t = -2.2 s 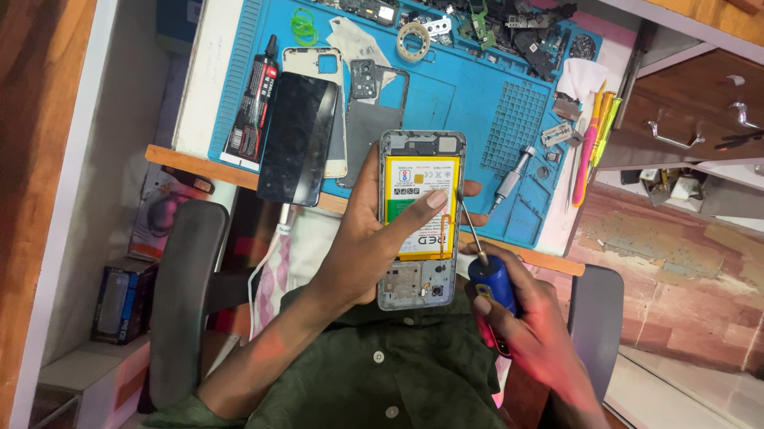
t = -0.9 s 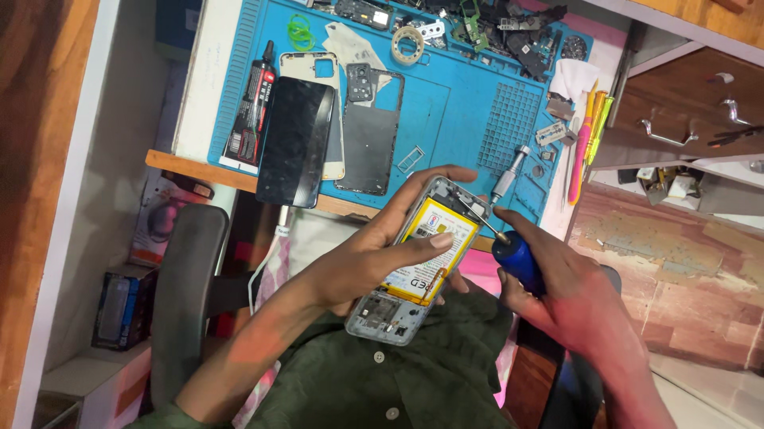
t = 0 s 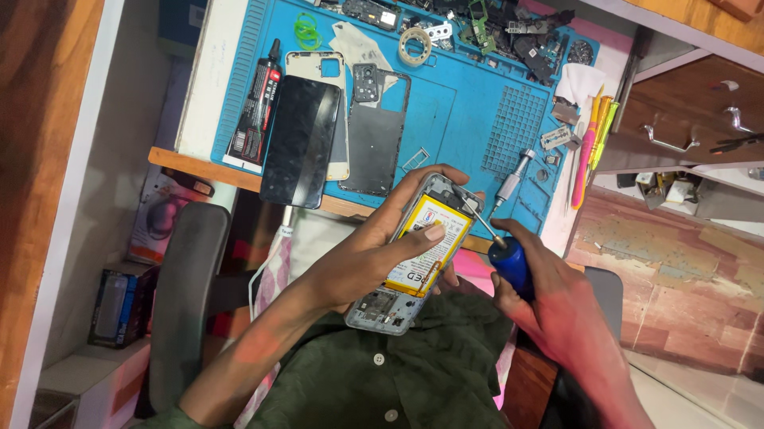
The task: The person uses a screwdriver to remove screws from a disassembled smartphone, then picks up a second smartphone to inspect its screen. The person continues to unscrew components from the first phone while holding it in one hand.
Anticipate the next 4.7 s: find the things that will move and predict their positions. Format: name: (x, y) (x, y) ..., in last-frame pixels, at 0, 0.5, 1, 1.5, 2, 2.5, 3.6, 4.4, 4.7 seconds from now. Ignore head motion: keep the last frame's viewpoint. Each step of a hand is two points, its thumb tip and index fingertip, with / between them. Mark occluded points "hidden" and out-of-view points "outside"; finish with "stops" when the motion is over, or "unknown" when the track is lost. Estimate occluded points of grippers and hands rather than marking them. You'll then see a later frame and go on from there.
disassembled smartphone with yellow battery: (413, 254) (412, 253) (408, 251) (414, 264) (410, 264) (418, 271) (375, 179) (356, 174) (349, 175)
blue electric screwdriver: (514, 269) (520, 271) (523, 273) (521, 269) (526, 271) (554, 274) (516, 293) (501, 281) (508, 277)
left hand: (442, 231)/(460, 180) (440, 232)/(458, 174) (435, 228)/(453, 172) (446, 240)/(467, 187) (438, 240)/(460, 188) (437, 231)/(465, 174) (441, 209)/(417, 138) (450, 223)/(413, 154) (444, 223)/(407, 152)
right hand: (495, 280)/(508, 222) (499, 282)/(509, 226) (502, 283)/(511, 228) (503, 281)/(515, 221) (508, 282)/(525, 221) (527, 275)/(541, 225) (495, 300)/(502, 248) (487, 294)/(489, 233) (488, 288)/(498, 232)

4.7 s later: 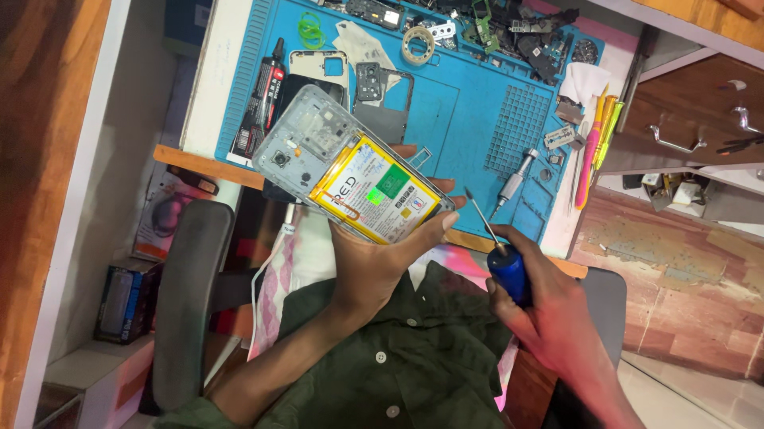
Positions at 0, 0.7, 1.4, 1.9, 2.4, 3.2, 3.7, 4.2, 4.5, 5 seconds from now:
disassembled smartphone with yellow battery: (353, 173) (353, 172) (348, 172) (352, 173) (354, 173) (355, 172) (356, 172) (365, 176) (371, 178) (372, 174)
blue electric screwdriver: (511, 276) (502, 281) (495, 288) (499, 282) (502, 278) (501, 279) (500, 277) (500, 274) (496, 272) (505, 277)
left hand: (448, 221)/(411, 150) (428, 207)/(404, 147) (423, 202)/(400, 145) (427, 202)/(401, 146) (426, 202)/(402, 147) (426, 205)/(406, 152) (428, 206)/(409, 155) (433, 212)/(417, 160) (438, 215)/(422, 162) (434, 216)/(423, 162)
right hand: (491, 288)/(501, 231) (487, 297)/(490, 236) (488, 305)/(486, 242) (487, 296)/(490, 236) (486, 294)/(488, 233) (487, 293)/(490, 232) (486, 289)/(487, 229) (484, 286)/(488, 227) (479, 283)/(483, 224) (488, 290)/(491, 230)

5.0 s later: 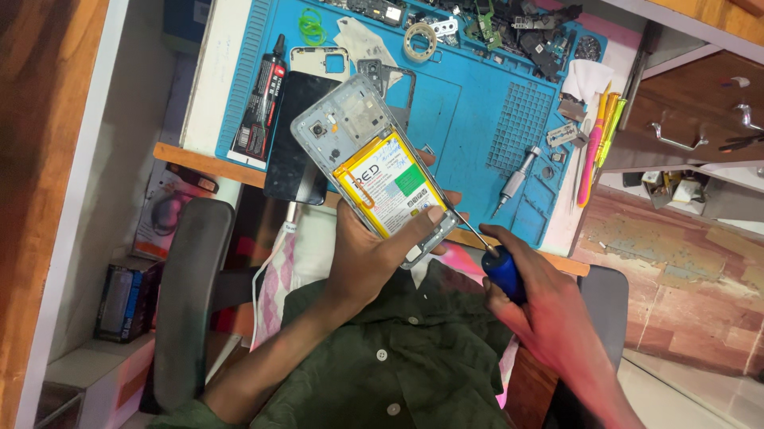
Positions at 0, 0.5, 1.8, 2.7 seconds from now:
blue electric screwdriver: (506, 276) (502, 278) (500, 296) (519, 276)
left hand: (436, 214)/(425, 160) (432, 212)/(423, 155) (460, 238)/(433, 164) (451, 213)/(436, 167)
right hand: (490, 289)/(492, 228) (486, 290)/(487, 229) (481, 298)/(477, 236) (510, 258)/(489, 205)

